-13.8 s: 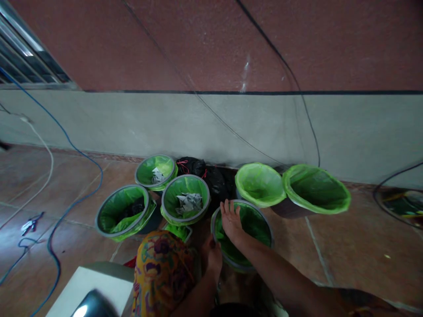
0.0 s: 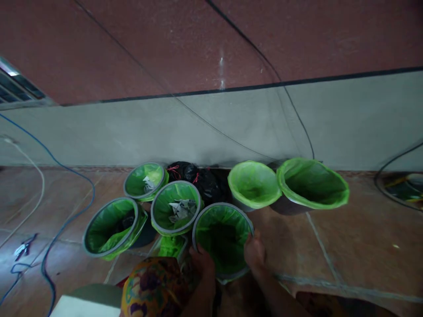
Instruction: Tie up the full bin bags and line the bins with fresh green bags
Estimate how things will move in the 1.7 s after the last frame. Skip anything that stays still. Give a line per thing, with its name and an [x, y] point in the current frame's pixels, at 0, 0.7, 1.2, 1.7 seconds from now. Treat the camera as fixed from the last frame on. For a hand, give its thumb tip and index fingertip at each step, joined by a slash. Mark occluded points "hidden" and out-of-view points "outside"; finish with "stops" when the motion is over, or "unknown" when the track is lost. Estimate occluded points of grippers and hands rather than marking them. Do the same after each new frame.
dark blue bin with green liner: [223, 242] [232, 242] [230, 241] [228, 242]
grey plastic bin rim ring: [223, 240] [232, 240] [229, 237] [228, 239]
left hand: [197, 245]/[196, 245] [205, 227]/[201, 225] unknown

